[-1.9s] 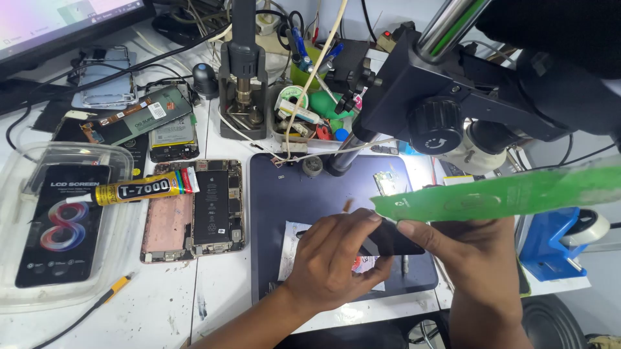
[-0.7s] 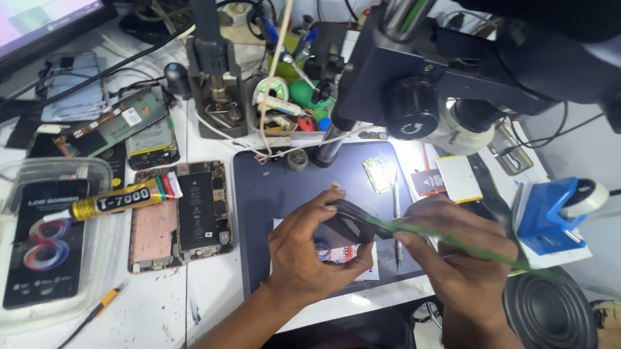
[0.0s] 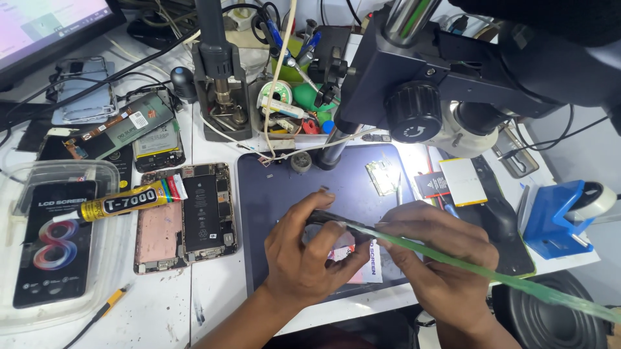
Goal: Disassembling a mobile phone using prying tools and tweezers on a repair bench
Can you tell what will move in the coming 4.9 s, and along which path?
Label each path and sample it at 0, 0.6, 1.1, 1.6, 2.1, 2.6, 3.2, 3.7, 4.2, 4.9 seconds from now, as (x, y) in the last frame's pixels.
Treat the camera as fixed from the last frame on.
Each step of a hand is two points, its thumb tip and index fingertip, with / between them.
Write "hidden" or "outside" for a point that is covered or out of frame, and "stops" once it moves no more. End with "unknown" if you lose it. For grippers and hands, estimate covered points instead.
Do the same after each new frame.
green plastic pry sheet: (490, 274) (458, 285) (412, 251) (446, 278) (431, 266) (427, 268) (375, 266) (367, 199) stops
phone midframe: (340, 223) (339, 235) (338, 226) (337, 226) (338, 229) (338, 231) (317, 213) (275, 209) (301, 215) (302, 232)
phone display panel with flex cable: (342, 227) (339, 240) (338, 233) (335, 233) (337, 236) (337, 238) (311, 225) (268, 227) (289, 230) (302, 254)
left hand: (365, 232)/(338, 227) (353, 242)/(327, 235) (362, 263)/(324, 221) (358, 244)/(324, 220) (363, 247)/(324, 228) (366, 246)/(325, 227) (329, 238)/(302, 213) (274, 192)/(244, 187) (271, 196)/(251, 185) (256, 190)/(292, 167)
right hand: (379, 237)/(380, 229) (401, 262)/(382, 243) (361, 241)/(368, 235) (363, 254)/(367, 246) (359, 257)/(356, 251) (356, 254)/(346, 258) (336, 252)/(335, 256) (381, 224)/(398, 197) (325, 237)/(331, 230) (344, 293)/(331, 246)

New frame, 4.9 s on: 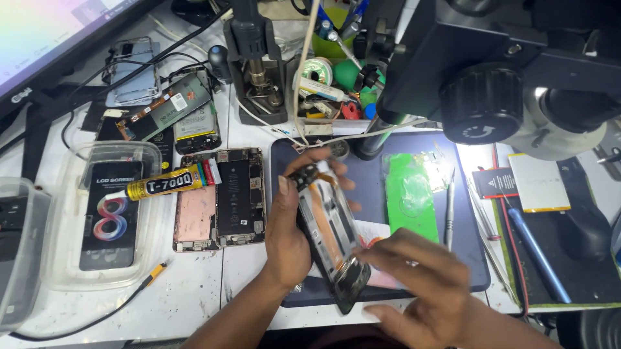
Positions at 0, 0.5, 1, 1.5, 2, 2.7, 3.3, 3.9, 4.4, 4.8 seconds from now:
phone midframe: (330, 233) (359, 266) (357, 270) (362, 265) (366, 259) (371, 263) (364, 263) (343, 254) (344, 255) (356, 218)
phone display panel with flex cable: (328, 258) (337, 280) (327, 288) (341, 282) (353, 276) (358, 280) (346, 286) hidden hidden hidden
left hand: (281, 184)/(325, 157) (326, 200)/(367, 192) (312, 192)/(363, 189) (342, 211)/(370, 194) (364, 227)/(375, 195) (371, 228)/(383, 199) (348, 207)/(374, 191) (304, 188)/(342, 187) (296, 178)/(342, 182) (346, 205)/(350, 187)
right hand: (370, 309)/(361, 251) (377, 251)/(380, 241) (379, 271)/(389, 261) (375, 255)/(390, 258) (376, 246)/(377, 234) (376, 241)/(380, 239) (381, 249)/(373, 236) (349, 294)/(363, 241) (371, 263)/(382, 241) (374, 260)/(381, 258)

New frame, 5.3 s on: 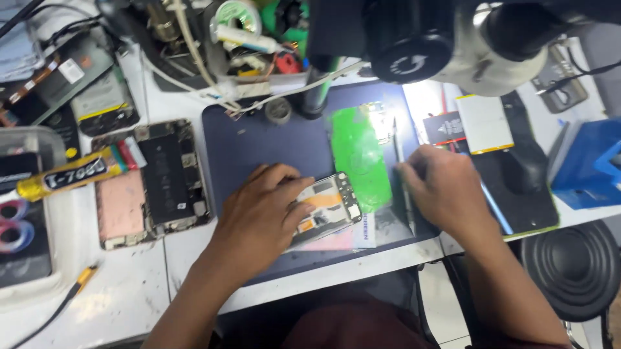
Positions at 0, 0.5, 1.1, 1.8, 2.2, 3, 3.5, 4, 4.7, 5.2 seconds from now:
phone midframe: (312, 208) (304, 212) (301, 208) (301, 206) (299, 205) (300, 206) (300, 205) (301, 204) (301, 210) (299, 214)
metal tweezers: (403, 176) (410, 153) (346, 232) (344, 229) (343, 229) (338, 228) (339, 227) (340, 225) (362, 220) (355, 197)
left hand: (308, 206)/(311, 182) (306, 229)/(302, 218) (309, 218)/(296, 218) (311, 217)/(296, 219) (311, 222)/(297, 222) (308, 225)/(297, 232) (307, 223)/(295, 232) (305, 220)/(293, 233) (301, 225)/(289, 234) (316, 249)/(303, 182)
right hand: (399, 167)/(414, 172) (418, 166)/(427, 169) (379, 250)/(360, 227) (373, 247)/(358, 225) (367, 249)/(354, 225) (362, 246)/(351, 222) (364, 243)/(351, 221) (361, 238)/(350, 216) (351, 234)/(358, 206) (339, 229)/(341, 171)

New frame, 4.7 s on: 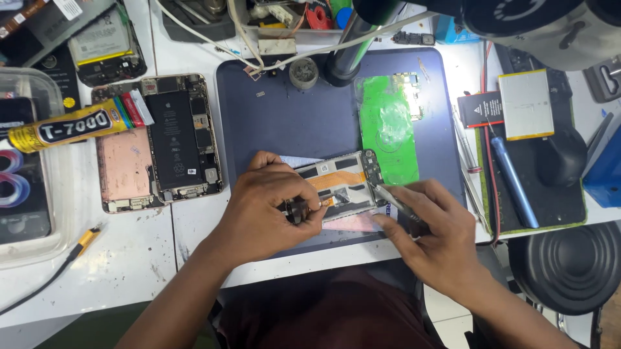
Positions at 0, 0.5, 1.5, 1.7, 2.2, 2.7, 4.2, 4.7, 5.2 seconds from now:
phone midframe: (325, 188) (322, 191) (346, 199) (347, 200) (318, 177) (231, 128) (263, 136) (301, 169) (329, 201)
phone display panel with flex cable: hidden hidden (353, 242) (353, 244) (381, 200) (331, 197) (333, 201) (438, 202) (469, 220)
metal tweezers: (398, 205) (392, 177) (413, 174) (418, 169) (430, 158) (422, 173) (467, 133) stops
left hand: (323, 204)/(311, 213) (337, 231)/(329, 157) (344, 251)/(319, 168) (345, 251)/(315, 170) (307, 234)/(271, 151) (172, 126)/(223, 101) (222, 138)/(233, 124) (289, 161)/(297, 172) (345, 185)/(347, 169)
right hand: (377, 218)/(387, 188) (363, 212)/(373, 148) (391, 248)/(414, 121) (391, 248)/(419, 120) (396, 232)/(426, 114) (387, 220)/(394, 147) (354, 234)/(348, 170) (458, 238)/(496, 158) (489, 265)/(528, 173)

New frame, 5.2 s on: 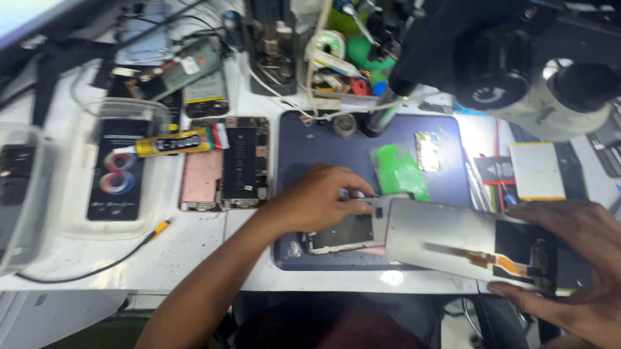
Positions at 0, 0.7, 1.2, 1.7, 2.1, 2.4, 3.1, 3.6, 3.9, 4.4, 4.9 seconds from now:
phone display panel with flex cable: (471, 246) (329, 189) (273, 128) (219, 69) (219, 69) (219, 69) hidden hidden hidden hidden hidden
blue-handled screwdriver: (510, 201) (510, 201) (534, 201) (499, 198) (424, 194) (417, 196) (398, 191) (397, 191) (395, 192) (395, 192) (390, 189)
left hand: (370, 209)/(372, 198) (290, 226)/(305, 166) unknown
right hand: (491, 293)/(518, 212) (507, 231)/(521, 192) (522, 217)/(532, 220) (508, 231)/(507, 218) (433, 222)/(433, 213) (435, 231)/(436, 218) (422, 228)/(405, 199) (418, 225)/(403, 199) (419, 225)/(401, 200) (419, 225)/(403, 200) (411, 223)/(394, 198)

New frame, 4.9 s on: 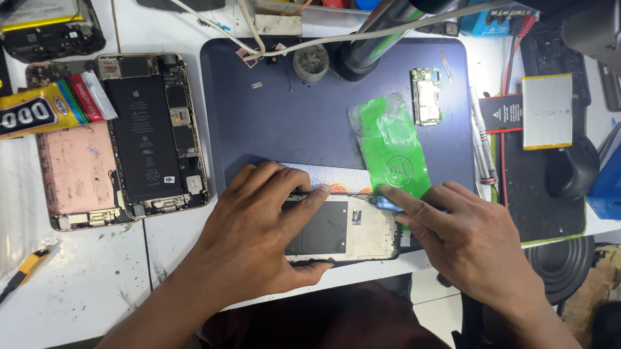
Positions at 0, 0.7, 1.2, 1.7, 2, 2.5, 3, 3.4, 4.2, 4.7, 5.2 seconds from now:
phone midframe: (335, 228) (334, 227) (334, 227) (334, 228) (334, 228) (333, 227) (334, 228) (334, 228) (323, 217) stops
blue-handled screwdriver: (392, 204) (393, 204) (393, 204) (394, 204) (393, 204) (387, 205) (385, 205) (385, 205) (410, 186) (426, 187) (431, 186)
left hand: (330, 262)/(324, 191) (329, 262)/(324, 191) (331, 262)/(324, 191) (329, 263)/(323, 192) (329, 262)/(322, 193) (329, 262)/(322, 192) (328, 262)/(324, 193) (328, 264)/(324, 192) (324, 252)/(313, 182) (324, 248)/(310, 178) (325, 249)/(310, 177)
right hand: (406, 219)/(384, 186) (406, 221)/(386, 185) (404, 220)/(384, 186) (408, 220)/(388, 185) (408, 219)/(386, 185) (398, 218)/(378, 185) (402, 219)/(379, 187) (399, 222)/(382, 188) (409, 203)/(390, 164) (405, 199)/(388, 169) (403, 196)/(384, 166)

